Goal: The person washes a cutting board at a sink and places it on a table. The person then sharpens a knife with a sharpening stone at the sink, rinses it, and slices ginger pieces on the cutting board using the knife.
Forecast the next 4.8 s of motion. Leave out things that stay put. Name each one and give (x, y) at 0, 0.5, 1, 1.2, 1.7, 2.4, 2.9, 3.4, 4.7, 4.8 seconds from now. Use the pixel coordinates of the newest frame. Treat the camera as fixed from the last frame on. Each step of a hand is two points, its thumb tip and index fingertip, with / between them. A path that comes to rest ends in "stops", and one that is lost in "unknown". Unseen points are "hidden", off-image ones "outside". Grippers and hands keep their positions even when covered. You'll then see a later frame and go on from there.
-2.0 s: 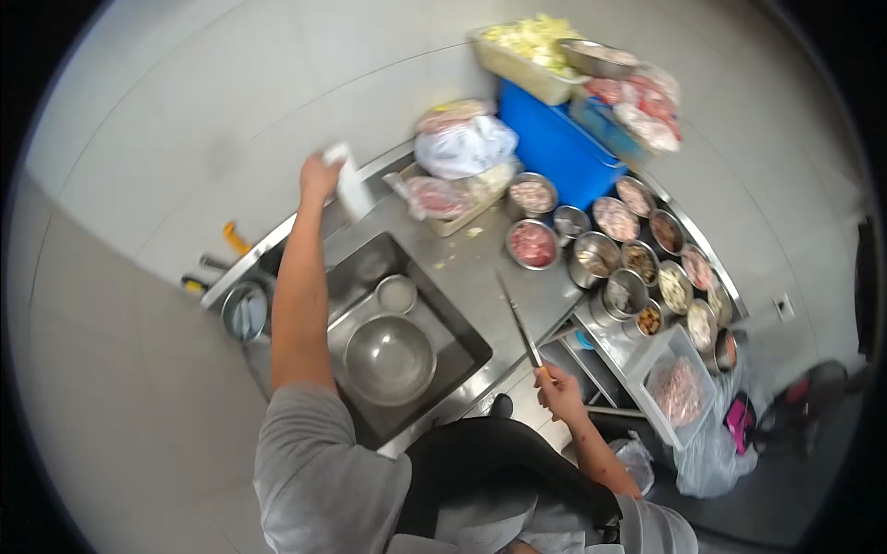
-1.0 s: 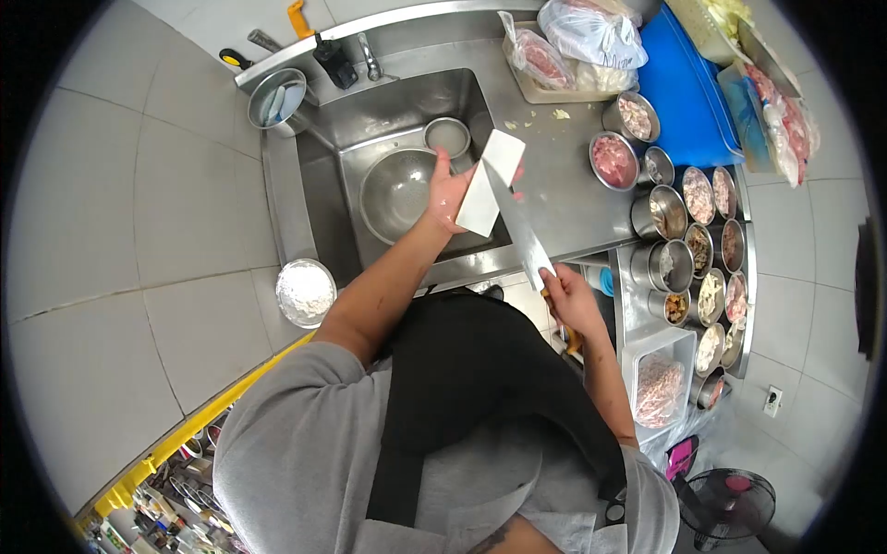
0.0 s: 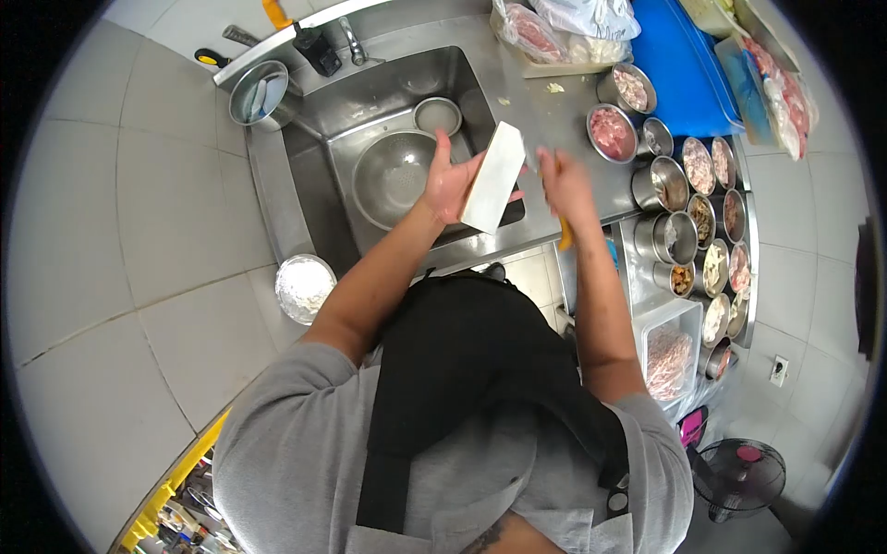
chef's knife with orange handle: (546, 155) (607, 167) (571, 166) (569, 161) (418, 194) (460, 166) (579, 163) (468, 204) (534, 179) (542, 133)
white sharpening stone: (493, 177) (464, 158) (455, 127) (462, 126) (484, 140) (496, 137) (484, 134) (491, 137) (496, 150) (495, 159)
left hand: (428, 130)/(517, 146) (434, 130)/(480, 119) (429, 107)/(473, 96) (424, 109)/(472, 96) (427, 118)/(496, 116) (435, 113)/(513, 125) (414, 107)/(502, 111) (420, 107)/(509, 112) (428, 109)/(523, 123) (428, 118)/(522, 129)
right hand: (544, 151)/(549, 176) (612, 210)/(617, 182) (586, 210)/(590, 185) (589, 205)/(591, 181) (476, 217)/(461, 192) (506, 201)/(495, 176) (601, 202)/(600, 180) (508, 233)/(499, 236) (548, 203)/(551, 229) (545, 151)/(548, 178)

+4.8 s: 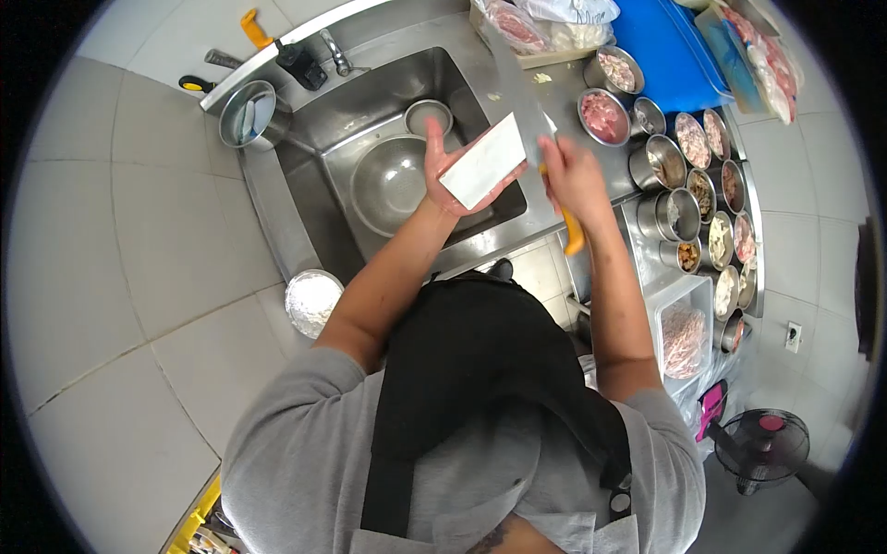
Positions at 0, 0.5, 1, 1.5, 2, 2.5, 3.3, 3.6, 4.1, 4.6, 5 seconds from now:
chef's knife with orange handle: (536, 125) (581, 152) (388, 219) (538, 162) (466, 198) (518, 128) (552, 150) (541, 148) (510, 127) (404, 104) (387, 132)
white sharpening stone: (493, 155) (459, 133) (477, 147) (459, 142) (467, 139) (469, 151) (400, 49) (356, 43) (364, 40) stops
left hand: (422, 121)/(517, 122) (383, 119)/(473, 100) (400, 124)/(492, 123) (381, 119)/(472, 111) (380, 121)/(476, 107) (384, 121)/(488, 114) (412, 41)/(384, 54) (373, 30)/(359, 47) (378, 67)/(377, 66) (358, 95)/(362, 98) (387, 111)/(396, 113)
right hand: (542, 142)/(547, 168) (603, 194)/(606, 164) (457, 232)/(437, 199) (570, 198)/(565, 175) (517, 236)/(521, 246) (535, 153)/(533, 187) (569, 160)/(571, 186) (571, 162)/(575, 181) (536, 140)/(546, 151) (436, 114)/(430, 104) (403, 118)/(403, 104)

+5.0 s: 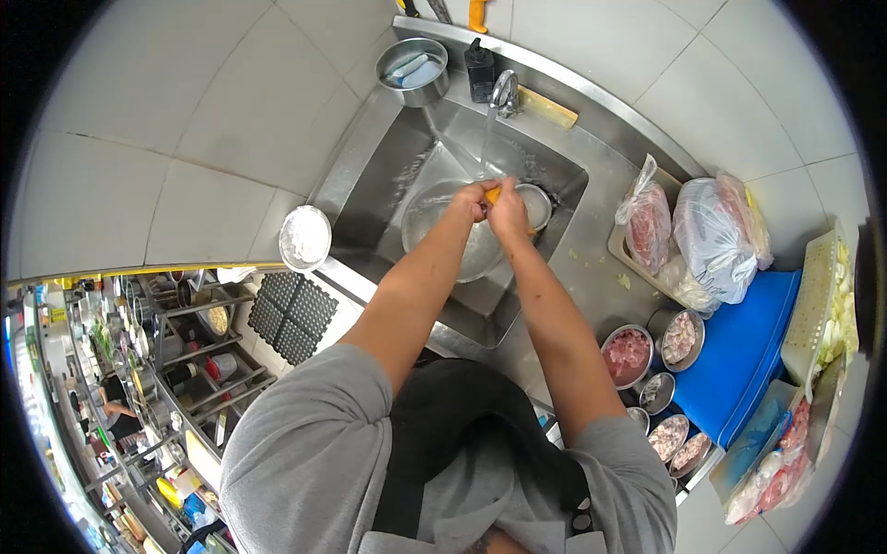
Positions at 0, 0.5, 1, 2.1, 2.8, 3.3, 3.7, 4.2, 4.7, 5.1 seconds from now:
chef's knife with orange handle: (471, 194) (518, 215) (551, 263) hidden (190, 411) (191, 451) stops
ginger piece with a plump oval lobe: hidden hidden hidden (211, 496) (211, 496) (211, 496) (206, 498) (205, 487) (204, 465) (201, 464)
left hand: (499, 176)/(503, 183) (472, 152)/(474, 154) (524, 129)/(503, 118) (317, 454)/(328, 457) (299, 493)/(309, 496) (201, 484)/(205, 486) (206, 494)/(207, 495) (201, 488)/(211, 495) (203, 471)/(210, 476) (200, 466)/(201, 471)
right hand: (493, 198)/(505, 188) (532, 253)/(550, 233) (554, 304)/(568, 287) (334, 350)/(339, 333) (198, 405)/(189, 402) (193, 441)/(188, 441) (191, 442)/(188, 442) (185, 442)/(185, 441) stops

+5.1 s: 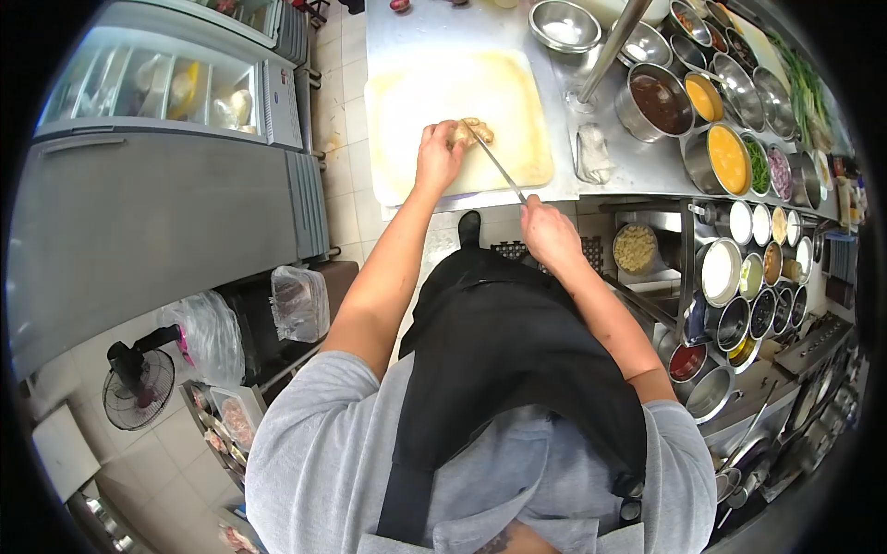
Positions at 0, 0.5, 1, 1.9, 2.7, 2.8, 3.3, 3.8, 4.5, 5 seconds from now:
chef's knife with orange handle: (502, 170) (487, 151) (510, 155) (532, 149) (530, 151) (518, 139) (431, 136) (424, 119) (437, 129) (496, 164)
ginger piece with a plump oval lobe: (470, 132) (467, 132) (455, 136) (470, 109) stops
large branched ginger piece: outside outside outside outside (426, 31) (429, 84) (422, 109) (426, 112) (419, 119) (440, 111)
left hand: (464, 141)/(454, 124) (463, 143)/(454, 129) (459, 149)/(447, 123) (441, 12)/(435, 5) (419, 35)/(408, 32) (418, 81)/(413, 75) (419, 119)/(407, 107) (421, 122)/(408, 115) (415, 121)/(404, 111) (407, 95)/(404, 75)
right hand: (526, 209)/(535, 212) (516, 185)/(518, 185) (523, 177)/(528, 187) (534, 190)/(541, 198) (523, 187)/(528, 197) (509, 178)/(515, 189) (461, 168)/(466, 169) (450, 140)/(457, 144) (481, 155)/(481, 155) (503, 201)/(513, 209)

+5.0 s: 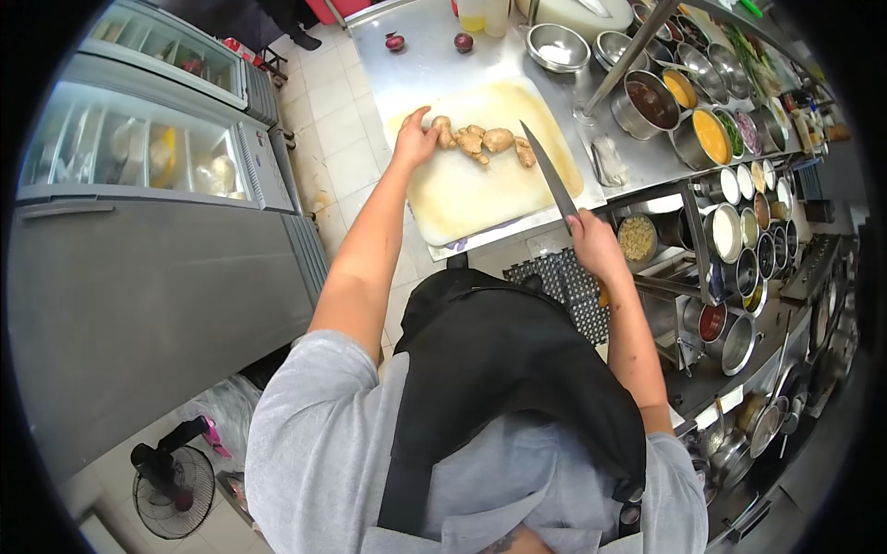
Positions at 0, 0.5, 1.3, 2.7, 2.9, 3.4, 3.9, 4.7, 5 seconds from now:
chef's knife with orange handle: (556, 184) (562, 227) (531, 203) (568, 236) (580, 243) (580, 241) (558, 229) (529, 212) (516, 214)
large branched ginger piece: (471, 143) (475, 170) (482, 173) (458, 178) stops
small thin ginger piece: hidden hidden (498, 159) (503, 159) (512, 163) (511, 166) (485, 106) stops
left hand: (437, 130)/(429, 111) (469, 185)/(470, 161) (479, 186)/(485, 165) (507, 175)/(496, 157) (526, 178)/(505, 159) (509, 173)/(507, 166) (484, 110)/(482, 103) (446, 203)/(451, 175) (458, 194)/(447, 175)
right hand: (572, 216)/(577, 222) (575, 260)/(580, 267) (563, 245)/(563, 235) (583, 248)/(580, 262) (594, 257)/(592, 270) (596, 260)/(594, 274) (576, 253)/(578, 267) (551, 239)/(558, 244) (542, 245)/(549, 247)

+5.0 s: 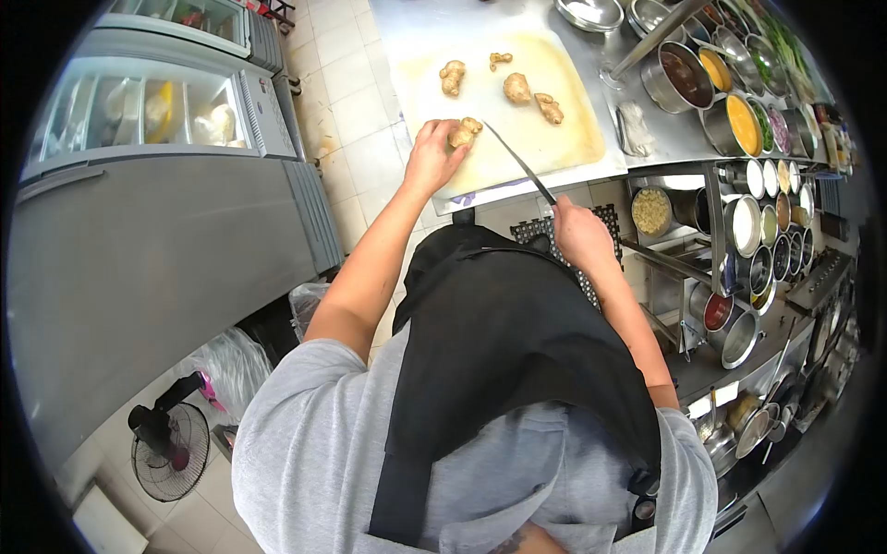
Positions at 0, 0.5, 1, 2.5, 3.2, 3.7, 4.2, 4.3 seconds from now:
chef's knife with orange handle: (531, 173) (517, 172) (528, 176) (552, 170) (565, 181) (531, 166) (515, 169) (515, 169)
small round ginger knob: hidden (477, 127) (487, 122) (506, 111) stops
left hand: (468, 146)/(458, 125) (467, 146)/(465, 127) (449, 145)/(456, 126) (482, 132)/(483, 128) (319, 317)/(301, 327) (461, 144)/(450, 113) (467, 154)/(454, 117) (469, 152)/(457, 117)
right hand: (557, 209)/(564, 212) (554, 206)/(553, 205) (547, 202)/(554, 205) (573, 198)/(577, 198) (573, 192)/(581, 190) (545, 194)/(551, 190) (532, 201)/(539, 202) (531, 201)/(539, 202)

